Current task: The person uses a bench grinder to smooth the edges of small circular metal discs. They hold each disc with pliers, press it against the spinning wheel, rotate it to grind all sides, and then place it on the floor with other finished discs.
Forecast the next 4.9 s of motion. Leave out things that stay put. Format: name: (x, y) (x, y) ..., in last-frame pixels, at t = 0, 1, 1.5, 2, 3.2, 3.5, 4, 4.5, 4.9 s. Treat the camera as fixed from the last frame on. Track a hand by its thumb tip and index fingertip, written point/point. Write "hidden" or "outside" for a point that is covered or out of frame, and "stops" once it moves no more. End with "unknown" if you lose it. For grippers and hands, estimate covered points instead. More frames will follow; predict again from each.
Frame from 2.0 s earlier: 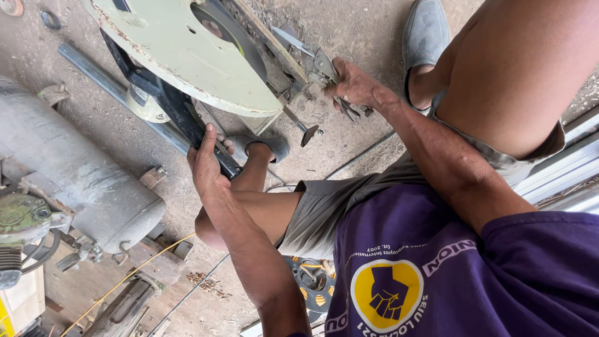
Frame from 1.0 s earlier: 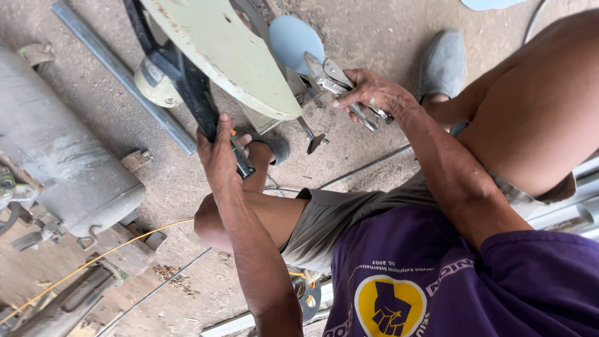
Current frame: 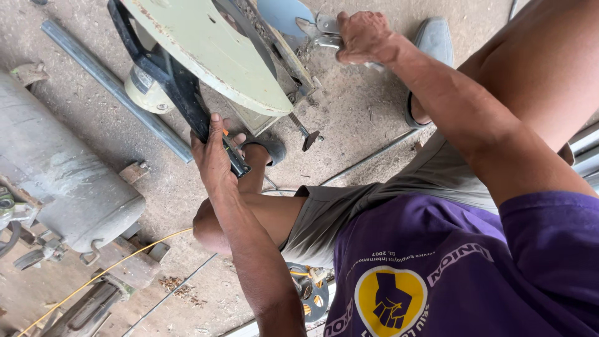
steel locking pliers: (333, 37) (352, 45) (331, 86) (351, 83) (354, 81) (348, 83) (340, 87) (332, 71) (324, 28)
light blue metal disc: (285, 14) (307, 5) (309, 47) (310, 85) (271, 38) (266, 38) (259, 35) (246, 63) (247, 25)
left hand: (213, 111)/(208, 113) (219, 101)/(216, 105) (217, 108)/(202, 112) (217, 106)/(212, 108) (191, 83)/(186, 63) (204, 108)/(201, 81) (267, 98)/(273, 92) (272, 93)/(222, 89) (251, 88)/(249, 78)
right hand: (347, 50)/(344, 26) (338, 69)/(343, 24) (319, 95)/(316, 74) (365, 94)/(359, 81) (360, 115)/(340, 87) (356, 117)/(337, 92) (346, 124)/(338, 99) (328, 109)/(319, 61) (328, 44)/(321, 16)

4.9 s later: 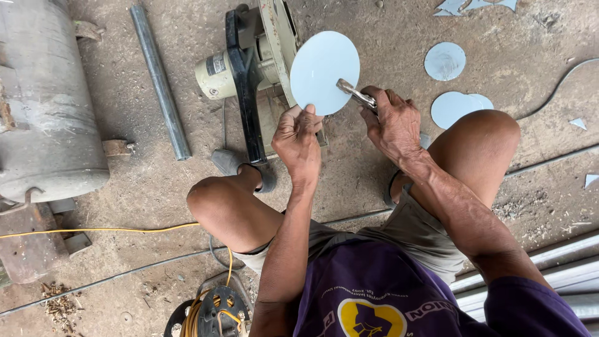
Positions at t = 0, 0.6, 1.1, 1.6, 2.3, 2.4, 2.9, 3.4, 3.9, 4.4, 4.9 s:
steel locking pliers: (367, 100) (364, 109) (322, 145) (318, 141) (313, 154) (313, 156) (317, 147) (311, 159) (346, 170) (369, 169) (372, 183)
light blue metal disc: (325, 73) (326, 77) (321, 102) (314, 101) (306, 119) (307, 122) (315, 111) (307, 128) (324, 143) (355, 111) (354, 127)
left hand: (309, 107)/(308, 103) (310, 116)/(307, 109) (261, 127)/(230, 122) (253, 123)/(244, 129) (258, 115)/(234, 114) (259, 115)/(236, 114) (260, 114)/(239, 115) (261, 113)/(237, 109) (259, 112)/(240, 115) (302, 123)/(299, 109) (316, 139)/(321, 135)
right hand: (364, 111)/(369, 92) (362, 113)/(366, 94) (313, 150)/(328, 145) (314, 148)/(324, 143) (305, 164)/(317, 158) (308, 168)/(319, 161) (309, 158)/(315, 149) (301, 168)/(314, 161) (375, 185)/(353, 177) (362, 186)/(360, 173) (360, 200)/(364, 187)

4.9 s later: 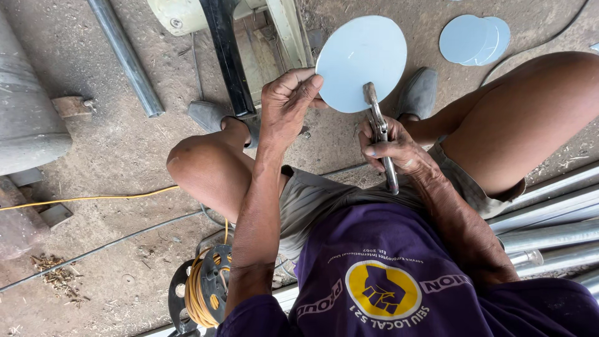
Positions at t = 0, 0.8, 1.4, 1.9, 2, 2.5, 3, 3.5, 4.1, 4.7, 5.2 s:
steel locking pliers: (380, 131) (382, 103) (384, 120) (356, 102) (352, 93) (308, 84) (297, 74) (298, 94) (310, 102) (301, 108) (348, 93)
light blue metal disc: (361, 64) (345, 55) (371, 61) (362, 43) (359, 33) (303, 39) (286, 36) (291, 56) (308, 61) (295, 76) (322, 81)
left hand: (317, 82)/(322, 76) (329, 88)/(327, 72) (325, 78)/(330, 68) (231, 53)/(222, 65) (235, 53)/(232, 67) (221, 64)/(221, 84) (233, 56)/(216, 64) (236, 54)/(219, 63) (238, 52)/(219, 58) (240, 54)/(218, 57) (243, 48)/(229, 55)
right hand: (367, 151)/(371, 136) (372, 116)/(392, 103) (360, 134)/(375, 110) (361, 127)/(359, 103) (370, 128)/(359, 101) (300, 96)/(316, 85) (295, 89)/(310, 73) (292, 102)/(309, 96) (308, 115)/(316, 102) (296, 118)/(308, 109) (354, 99)/(354, 87)

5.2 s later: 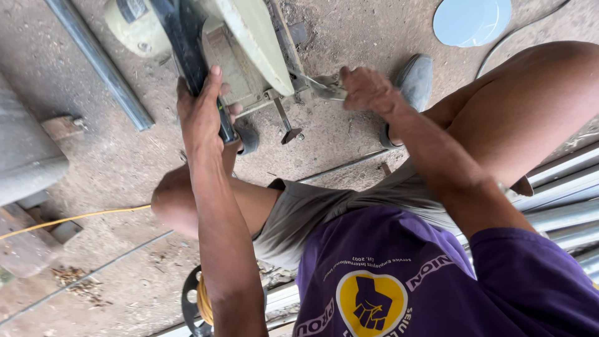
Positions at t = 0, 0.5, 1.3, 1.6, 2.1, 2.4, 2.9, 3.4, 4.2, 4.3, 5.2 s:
steel locking pliers: (337, 90) (418, 70) (374, 160) (372, 163) (365, 137) (350, 87) (325, 84) (309, 83) (302, 74) (309, 80) (339, 76)
light blue metal disc: (309, 80) outside (334, 135) (331, 148) (330, 100) (325, 44) (295, 53) (279, 53) (284, 44) (286, 54) (313, 7)
left hand: (216, 67)/(204, 71) (230, 68)/(225, 51) (303, 137)/(303, 120) (326, 132)/(324, 128) (211, 87)/(197, 76) (212, 71)/(213, 79) (198, 82)/(203, 89) (202, 78)/(200, 85) (202, 76)/(202, 81) (202, 76)/(205, 83) (206, 71)/(202, 75)
right hand: (344, 95)/(343, 83) (386, 79)/(395, 84) (357, 165)/(359, 136) (367, 170)/(365, 140) (354, 155)/(372, 130) (352, 106)/(368, 87) (325, 102)/(337, 81) (315, 81)/(319, 81) (307, 88)/(313, 71) (312, 94)/(320, 79) (321, 82)/(326, 66)

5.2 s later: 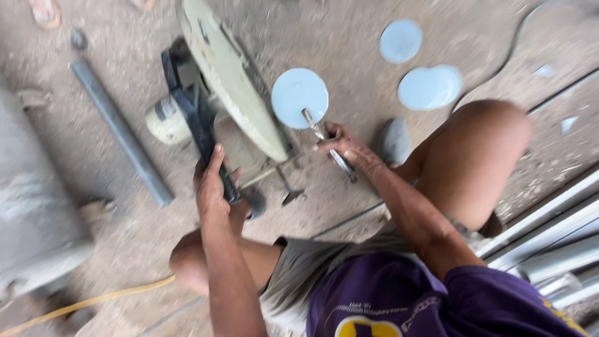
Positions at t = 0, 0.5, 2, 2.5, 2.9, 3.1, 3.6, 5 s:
steel locking pliers: (328, 144) (368, 66) (469, 48) (461, 143) (453, 136) (451, 134) (436, 124) (538, 96)
light blue metal disc: (299, 97) outside outside (467, 98) (450, 95) (447, 94) (426, 87) (418, 91)
left hand: (218, 152)/(216, 156) (365, 54)/(338, 46) (459, 81)/(446, 95) (463, 149)/(443, 162) (459, 138)/(442, 149) (458, 135)/(440, 145) (447, 126)/(429, 138) (482, 125)/(473, 122)
right hand: (313, 151)/(317, 138) (355, 55)/(349, 76) (468, 83)/(468, 67) (466, 155)/(447, 160) (461, 140)/(441, 145) (461, 135)/(439, 146) (442, 124)/(425, 136) (588, 128)/(525, 99)

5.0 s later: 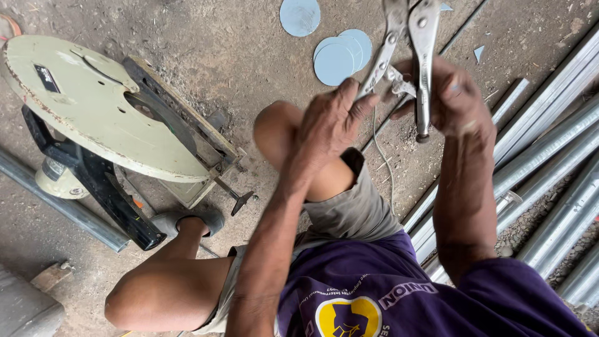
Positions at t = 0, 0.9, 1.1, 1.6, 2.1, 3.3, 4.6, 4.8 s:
steel locking pliers: (404, 58) (411, 3) (401, 24) (420, 44) (381, 27) (258, 158) (216, 166) (215, 164)
scuffed light blue metal disc: (299, 15) (299, 15) (299, 15) (305, 31) (286, 69) (108, 124) (110, 136) (113, 136)
left hand: (368, 98)/(364, 95) (288, 56)/(268, 34) (297, 46)/(281, 9) (297, 34)/outside (276, 72)/(275, 78) (101, 144)/(103, 131) (90, 159)/(117, 152) (95, 159)/(118, 150)
right hand: (446, 85)/(395, 65) outside (415, 10)/(392, 16) (429, 29)/(413, 35) outside/(378, 9) (247, 188)/(242, 164) (216, 199)/(226, 181) (214, 196)/(224, 180)

